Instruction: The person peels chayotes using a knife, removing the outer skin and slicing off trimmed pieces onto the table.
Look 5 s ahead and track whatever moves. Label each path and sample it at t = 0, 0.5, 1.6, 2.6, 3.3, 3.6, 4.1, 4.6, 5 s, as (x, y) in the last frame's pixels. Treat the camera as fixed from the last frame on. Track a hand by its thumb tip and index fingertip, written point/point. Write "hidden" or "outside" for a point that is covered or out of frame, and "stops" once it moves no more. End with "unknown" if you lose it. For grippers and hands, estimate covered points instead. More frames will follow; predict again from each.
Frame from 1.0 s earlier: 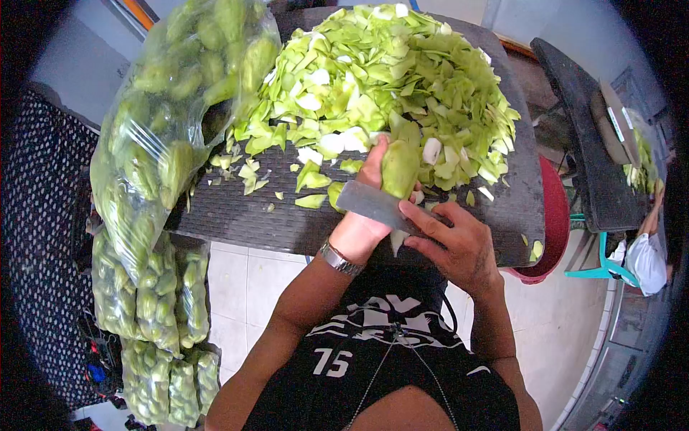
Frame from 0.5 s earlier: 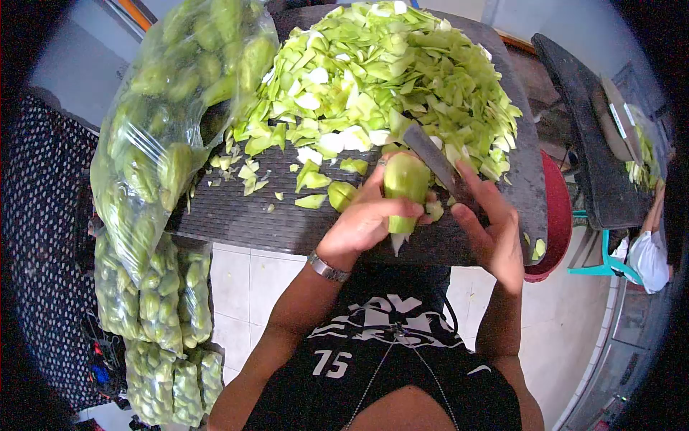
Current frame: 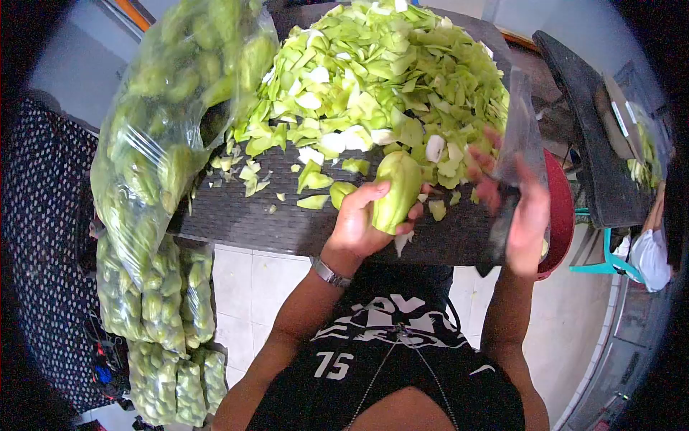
pale green chayote: (396, 191) (407, 188) (396, 189) (391, 193) (393, 202) (376, 187) (381, 182) (382, 179) (382, 169)
broad-bladed knife: (512, 162) (408, 210) (425, 166) (441, 157) (416, 192) (445, 148) (423, 170) (384, 218) (431, 167)
left hand: (387, 189)/(417, 171) (413, 221)/(415, 180) (415, 213)/(408, 176) (377, 175)/(400, 164) (372, 163)/(409, 186) (359, 156)/(390, 171) (367, 153)/(392, 156) (363, 145)/(396, 154) (333, 146)/(378, 130)
right hand: (510, 155)/(483, 139) (428, 235)/(445, 177) (444, 189)/(463, 199) (456, 181)/(465, 192) (427, 207)/(450, 194) (466, 176)/(473, 180) (423, 208)/(429, 187) (416, 248)/(407, 210) (446, 214)/(449, 175)

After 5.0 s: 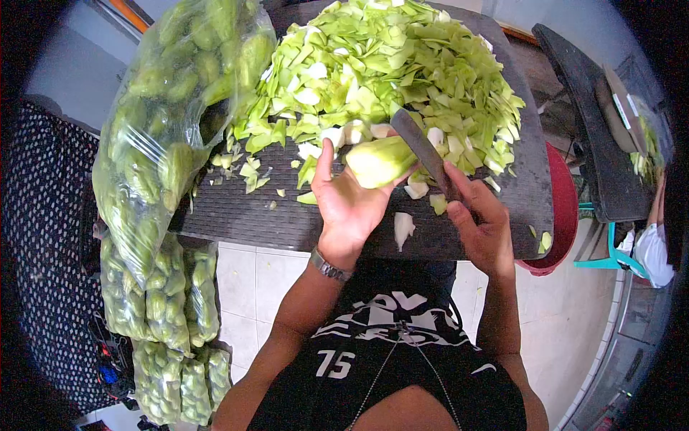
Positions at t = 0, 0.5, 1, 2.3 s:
pale green chayote: (380, 162) (407, 187) (407, 182) (380, 188)
broad-bladed knife: (430, 159) (410, 187) (399, 203) (458, 154)
left hand: (330, 140)/(375, 122) (366, 160)/(402, 156) (385, 166)/(402, 154) (362, 166)/(387, 163)
right hand: (446, 207)/(448, 167) (433, 226)/(430, 186) (426, 237)/(420, 199) (481, 187)/(478, 159)

